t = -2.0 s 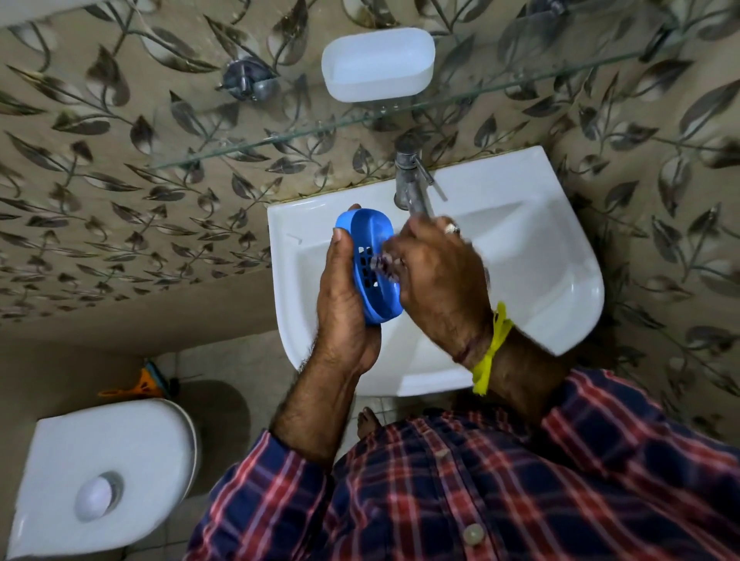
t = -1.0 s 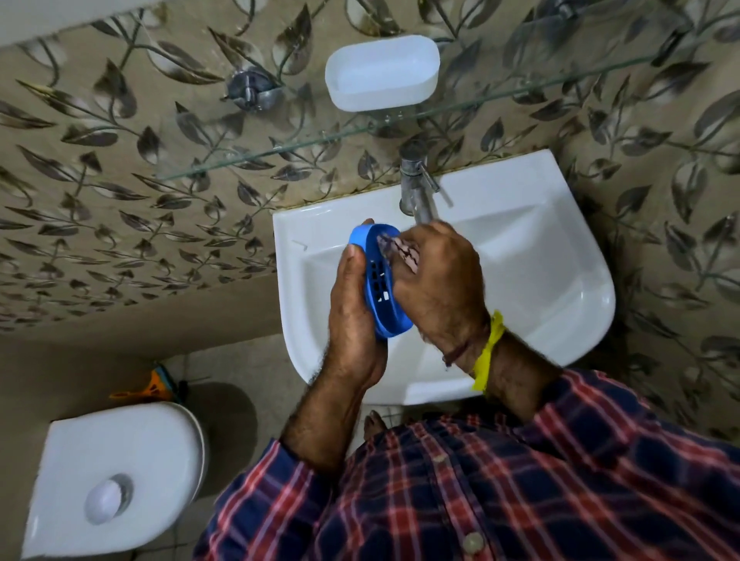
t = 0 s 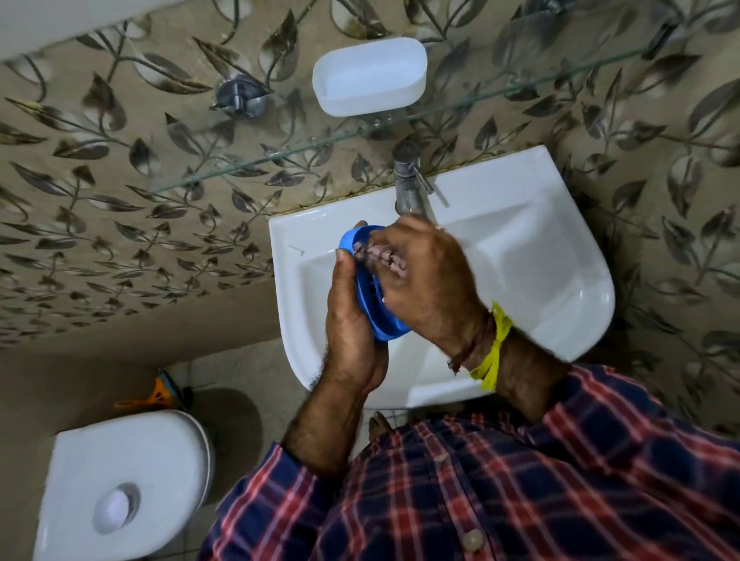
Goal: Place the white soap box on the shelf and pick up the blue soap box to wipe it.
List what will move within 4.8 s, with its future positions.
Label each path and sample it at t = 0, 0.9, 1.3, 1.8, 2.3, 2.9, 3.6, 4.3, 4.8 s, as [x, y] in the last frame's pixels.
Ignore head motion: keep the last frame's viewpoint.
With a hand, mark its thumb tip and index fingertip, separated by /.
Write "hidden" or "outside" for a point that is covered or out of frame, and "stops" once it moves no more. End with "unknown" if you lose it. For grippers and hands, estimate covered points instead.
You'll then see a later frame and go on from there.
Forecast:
blue slotted soap box: [371, 283] [367, 278] [376, 274] [380, 278] [376, 280] [368, 268] [362, 245] [359, 285] [343, 270]
pink checked cloth: [384, 258] [395, 301] [426, 306] [422, 306] [422, 319] [418, 328] [416, 323] [399, 344] [404, 347]
left hand: [348, 254]/[391, 245] [334, 249]/[376, 234] [355, 241]/[372, 219] [370, 253]/[378, 225] [363, 246]/[376, 220] [351, 230]/[368, 216] [388, 226]/[368, 181] [341, 224]/[395, 251] [286, 252]/[392, 258]
right hand: [372, 252]/[376, 246] [402, 304]/[388, 292] [397, 270]/[395, 265] [388, 256]/[381, 247] [380, 282]/[376, 271] [375, 327]/[366, 303] [371, 286]/[364, 268] [359, 320]/[360, 301] [357, 312]/[348, 292]

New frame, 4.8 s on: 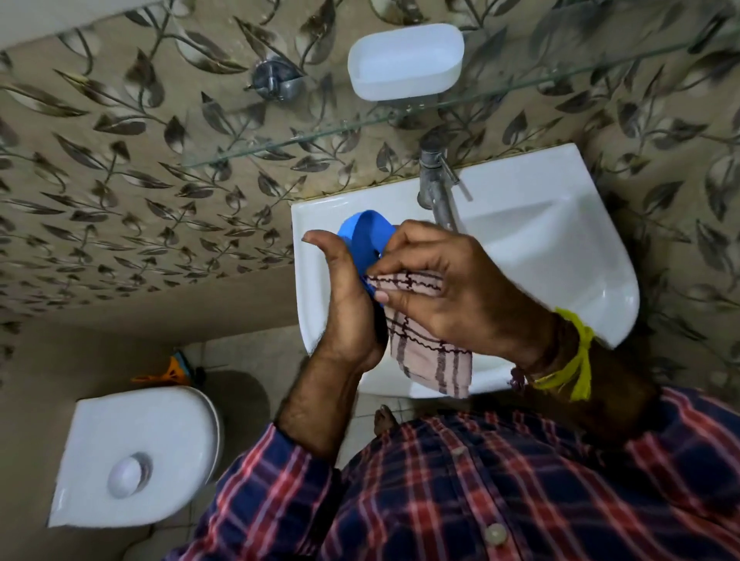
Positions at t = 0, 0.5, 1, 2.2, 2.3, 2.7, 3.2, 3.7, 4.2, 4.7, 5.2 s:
blue slotted soap box: [369, 250] [389, 226] [395, 261] [391, 283] [391, 278] [413, 257] [403, 267] [373, 246] [387, 258] [361, 255] [359, 255]
pink checked cloth: [424, 330] [435, 314] [444, 326] [460, 320] [445, 299] [470, 264] [465, 239] [424, 298] [436, 238] [414, 246] [414, 311]
left hand: [314, 229]/[418, 242] [369, 208]/[424, 218] [373, 217]/[418, 245] [385, 255]/[390, 263] [381, 252]/[386, 257] [413, 271]/[397, 249] [406, 221]/[393, 234] [359, 206]/[343, 213] [374, 219]/[357, 226] [338, 220]/[326, 234] [332, 223]/[323, 237]
right hand: [380, 292]/[372, 273] [392, 278]/[394, 268] [400, 313]/[402, 300] [431, 307]/[420, 307] [435, 283]/[425, 289] [465, 217]/[473, 191] [457, 189]/[452, 165] [433, 241]/[418, 227] [424, 199]/[410, 187] [415, 243]/[400, 220] [409, 258]/[406, 237]

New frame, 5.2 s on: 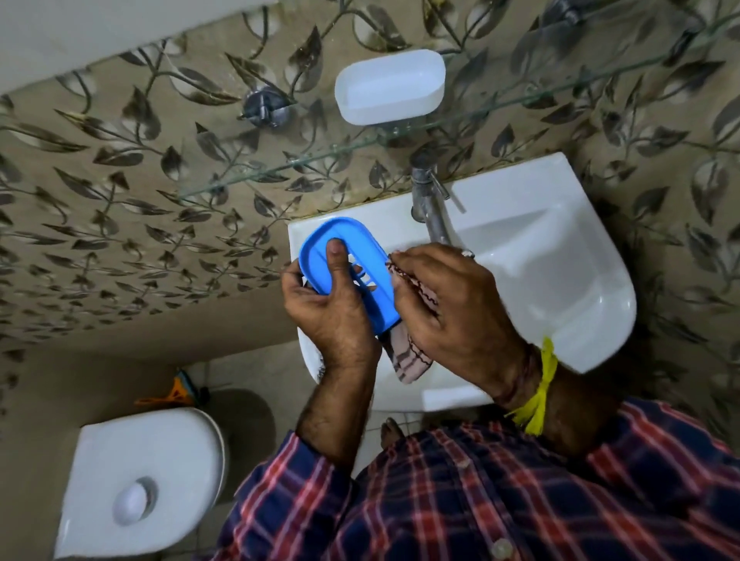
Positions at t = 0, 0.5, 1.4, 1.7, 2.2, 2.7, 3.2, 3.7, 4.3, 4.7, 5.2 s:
blue slotted soap box: [354, 275] [374, 282] [360, 298] [358, 292] [366, 289] [364, 282] [392, 281] [384, 295] [398, 302] [381, 291] [370, 285]
pink checked cloth: [409, 330] [425, 265] [432, 300] [431, 299] [446, 293] [431, 266] [433, 249] [429, 307] [410, 252] [406, 260] [429, 260]
left hand: [325, 246]/[318, 259] [383, 253]/[374, 236] [353, 263]/[340, 245] [352, 254]/[337, 238] [363, 253]/[348, 238] [353, 246]/[336, 239] [394, 239]/[380, 240] [383, 250]/[371, 250] [389, 253]/[374, 233] [360, 247]/[349, 224] [360, 246]/[348, 246]
right hand: [401, 277]/[397, 257] [420, 252]/[406, 235] [405, 264]/[393, 245] [412, 254]/[388, 245] [403, 242]/[399, 231] [405, 238]/[399, 215] [420, 226]/[404, 198] [420, 252]/[409, 220] [416, 241]/[386, 210] [409, 255]/[391, 217] [418, 241]/[400, 213]

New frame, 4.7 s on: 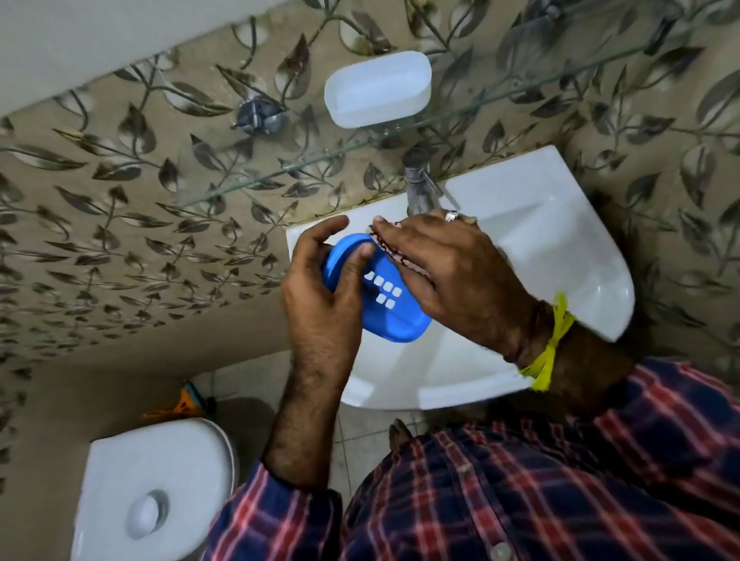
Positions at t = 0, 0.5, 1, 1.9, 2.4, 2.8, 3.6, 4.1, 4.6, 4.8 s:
blue slotted soap box: [379, 288] [367, 282] [390, 298] [384, 288] [398, 283] [393, 285] [402, 301] [395, 289] [379, 268] [378, 267]
pink checked cloth: [402, 257] [424, 255] [432, 257] [421, 283] [417, 258] [399, 302] [402, 268] [420, 291] [402, 281] [411, 312]
left hand: [356, 246]/[344, 224] [356, 245]/[344, 245] [377, 254]/[372, 246] [344, 247]/[417, 242] [351, 240]/[390, 221] [346, 252]/[385, 232] [346, 266]/[404, 248] [338, 259]/[390, 235] [317, 242]/[375, 223] [318, 235]/[365, 215]
right hand: [405, 251]/[385, 215] [413, 237]/[393, 211] [410, 241]/[397, 218] [400, 265]/[406, 246] [407, 257]/[395, 225] [397, 305]/[384, 280] [399, 261]/[385, 247] [393, 292]/[383, 272] [394, 288]/[374, 265] [394, 315]/[378, 296]

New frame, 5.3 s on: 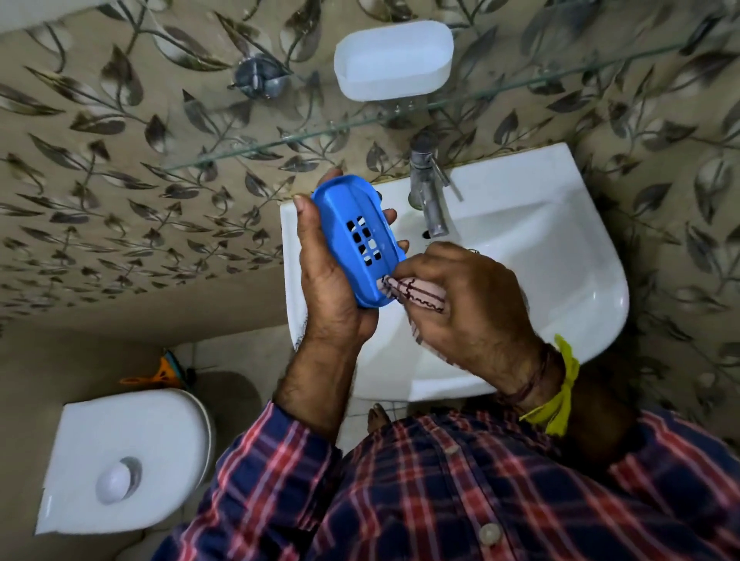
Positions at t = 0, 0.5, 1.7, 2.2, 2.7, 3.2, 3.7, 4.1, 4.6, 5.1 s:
blue slotted soap box: [360, 241] [366, 246] [364, 247] [382, 261] [378, 261] [366, 263] [379, 261] [375, 262] [376, 273] [377, 273]
pink checked cloth: [417, 295] [412, 264] [394, 259] [407, 229] [396, 213] [408, 272] [412, 250] [418, 271] [422, 289] [401, 276]
left hand: [304, 202]/[359, 187] [310, 206]/[359, 191] [319, 204]/[366, 186] [349, 206]/[377, 187] [342, 206]/[370, 191] [332, 211]/[362, 194] [344, 211]/[375, 198] [339, 208]/[374, 197] [344, 224]/[375, 208] [341, 227]/[364, 209]
right hand: [396, 294]/[390, 276] [400, 262]/[389, 244] [378, 255]/[373, 233] [384, 218]/[384, 203] [377, 203]/[393, 181] [376, 235]/[393, 229] [384, 210]/[396, 197] [386, 236]/[398, 227] [393, 249]/[401, 242] [392, 247]/[389, 237]

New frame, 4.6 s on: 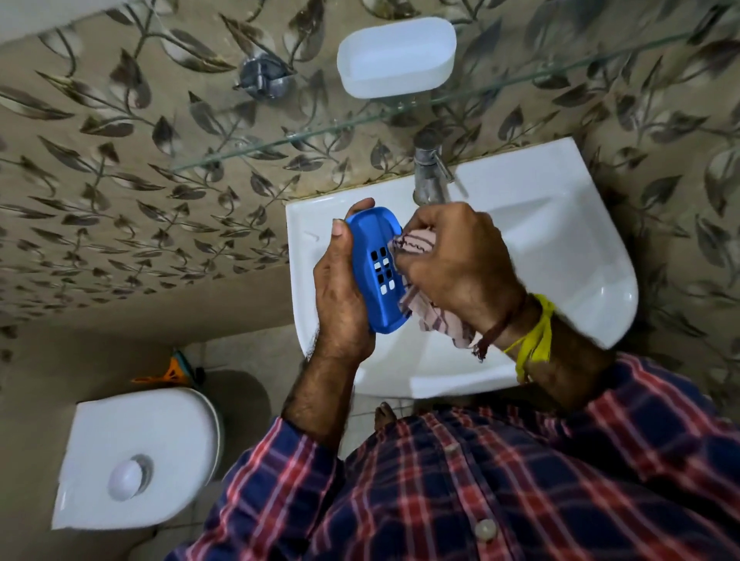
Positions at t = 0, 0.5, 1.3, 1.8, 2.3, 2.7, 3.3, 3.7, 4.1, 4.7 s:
blue slotted soap box: [380, 270] [382, 270] [373, 250] [370, 245] [359, 250] [364, 262] [324, 280] [351, 284] [397, 284] [404, 289]
pink checked cloth: [427, 286] [406, 272] [420, 291] [415, 302] [403, 315] [407, 315] [356, 332] [399, 336] [442, 334] [460, 320]
left hand: [348, 221]/[380, 206] [345, 224]/[369, 206] [331, 216]/[368, 198] [325, 209]/[363, 194] [317, 215]/[362, 204] [323, 223]/[357, 209] [280, 246]/[321, 245] [308, 244]/[349, 241] [369, 236]/[399, 227] [370, 238]/[406, 232]
right hand: [398, 246]/[405, 239] [396, 244]/[394, 234] [406, 259]/[401, 247] [404, 273]/[393, 255] [393, 290]/[382, 275] [397, 296]/[387, 279] [354, 330]/[341, 310] [389, 312]/[370, 299] [424, 302]/[416, 284] [445, 282]/[460, 274]

